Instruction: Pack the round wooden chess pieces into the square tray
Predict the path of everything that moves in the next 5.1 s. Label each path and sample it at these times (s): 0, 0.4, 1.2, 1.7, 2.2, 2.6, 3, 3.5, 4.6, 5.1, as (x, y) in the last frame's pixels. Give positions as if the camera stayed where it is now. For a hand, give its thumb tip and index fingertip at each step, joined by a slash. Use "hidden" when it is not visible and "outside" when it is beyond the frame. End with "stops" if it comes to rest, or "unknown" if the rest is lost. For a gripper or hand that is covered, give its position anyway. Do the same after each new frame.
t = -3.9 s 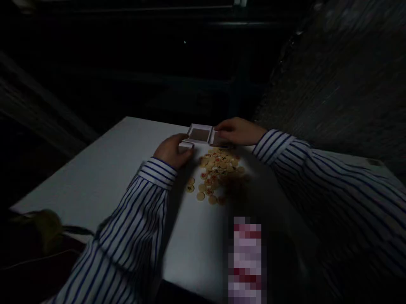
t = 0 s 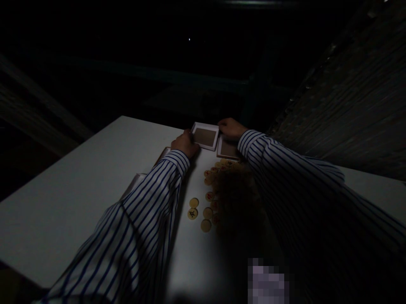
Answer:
white square tray with brown bottom: (205, 136) (205, 129) (204, 128) (203, 129) (203, 127) (203, 122) (206, 121) (212, 120) (228, 135) (233, 147)
left hand: (199, 146)/(191, 132) (199, 140)/(189, 125) (186, 130)/(187, 128) (183, 128)/(183, 126) (182, 126)/(181, 122) (180, 123)/(179, 118) (180, 122)/(180, 116) (184, 122)/(183, 115) (205, 135)/(202, 128) (214, 141)/(211, 132)
right hand: (220, 127)/(216, 131) (221, 122)/(218, 117) (221, 122)/(220, 116) (222, 125)/(220, 118) (224, 123)/(223, 118) (226, 122)/(225, 118) (228, 121)/(226, 116) (236, 119)/(234, 114) (251, 130)/(250, 123) (259, 136)/(255, 129)

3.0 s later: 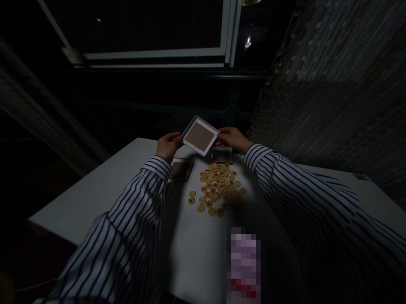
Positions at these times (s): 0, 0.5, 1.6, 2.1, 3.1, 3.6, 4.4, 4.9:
white square tray with brown bottom: (200, 136) (203, 135) (214, 143) (218, 152) (228, 165) (230, 168) (232, 172) (234, 174)
left hand: (182, 138)/(182, 134) (184, 138)/(184, 133) (199, 145)/(198, 142) (206, 148)/(204, 144) (214, 154)/(213, 144) (217, 157)/(216, 149) (220, 158)/(218, 152) (221, 157)/(220, 154)
right hand: (217, 136)/(215, 133) (221, 134)/(220, 131) (232, 141)/(231, 136) (237, 144)/(234, 139) (246, 153)/(241, 147) (248, 158)/(243, 151) (253, 160)/(247, 156) (255, 161)/(249, 156)

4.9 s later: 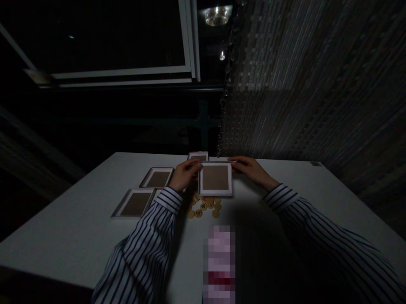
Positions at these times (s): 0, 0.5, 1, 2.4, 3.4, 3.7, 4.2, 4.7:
white square tray with brown bottom: (216, 178) (217, 177) (219, 178) (234, 186) (238, 186) (239, 189) (240, 189) (241, 191)
left hand: (202, 164)/(201, 161) (203, 163)/(202, 160) (204, 166)/(202, 162) (220, 194)/(217, 182) (226, 199)/(219, 182) (231, 204)/(222, 185) (229, 204)/(226, 188) (229, 205)/(227, 192)
right hand: (232, 164)/(227, 160) (237, 175)/(233, 165) (238, 190)/(235, 178) (255, 202)/(253, 191) (258, 201)/(255, 192) (259, 202)/(255, 193) (257, 203)/(255, 195) (258, 210)/(256, 196)

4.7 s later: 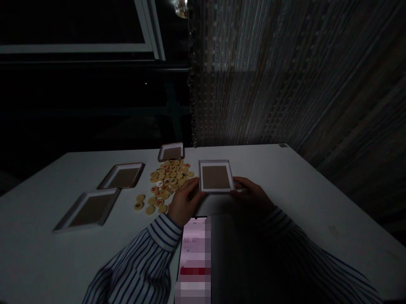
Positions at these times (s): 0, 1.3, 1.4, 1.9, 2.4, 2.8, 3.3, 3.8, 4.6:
left hand: (204, 192)/(202, 179) (206, 194)/(207, 189) (207, 194)/(207, 189) (207, 194)/(207, 189) (206, 193)/(208, 190) (206, 193)/(208, 190) (206, 194)/(208, 193) stops
right hand: (233, 192)/(231, 179) (233, 193)/(231, 184) (233, 193)/(232, 184) (234, 194)/(232, 184) (235, 194)/(232, 187) (235, 192)/(233, 185) (236, 193)/(233, 188) stops

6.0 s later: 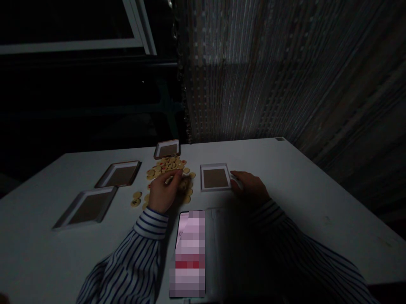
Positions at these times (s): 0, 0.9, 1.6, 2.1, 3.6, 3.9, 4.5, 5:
left hand: (181, 172)/(182, 172) (166, 174)/(168, 172) (161, 179)/(164, 176) (161, 182)/(164, 177) (175, 199)/(170, 191) (175, 199)/(171, 192) (174, 197)/(172, 190) (174, 193)/(171, 186)
right hand: (233, 181)/(231, 172) (231, 183)/(228, 176) (215, 180)/(212, 175) (183, 183)/(181, 182) (180, 189)/(182, 188) (180, 187)/(182, 187) (180, 187)/(182, 187) (180, 184)/(182, 184)

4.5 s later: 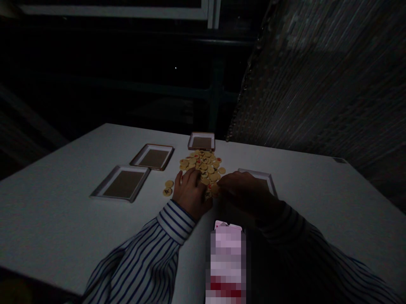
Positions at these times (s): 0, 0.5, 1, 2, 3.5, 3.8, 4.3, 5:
round wooden chess piece with dark character: hidden (210, 191) (212, 189) (228, 189) (253, 181) (255, 182) (255, 185) (259, 185)
left hand: (210, 199)/(207, 190) (212, 195)/(209, 186) (214, 191)/(212, 184) (231, 199)/(231, 193) (254, 187)/(252, 179) (255, 187)/(253, 180) (256, 189)/(254, 183) (256, 185)/(256, 183)
right hand: (222, 191)/(221, 190) (223, 188)/(222, 187) (226, 185)/(224, 183) (255, 188)/(255, 190) (271, 179)/(266, 182) (269, 181)/(264, 182) (263, 184)/(259, 185) (266, 182)/(259, 183)

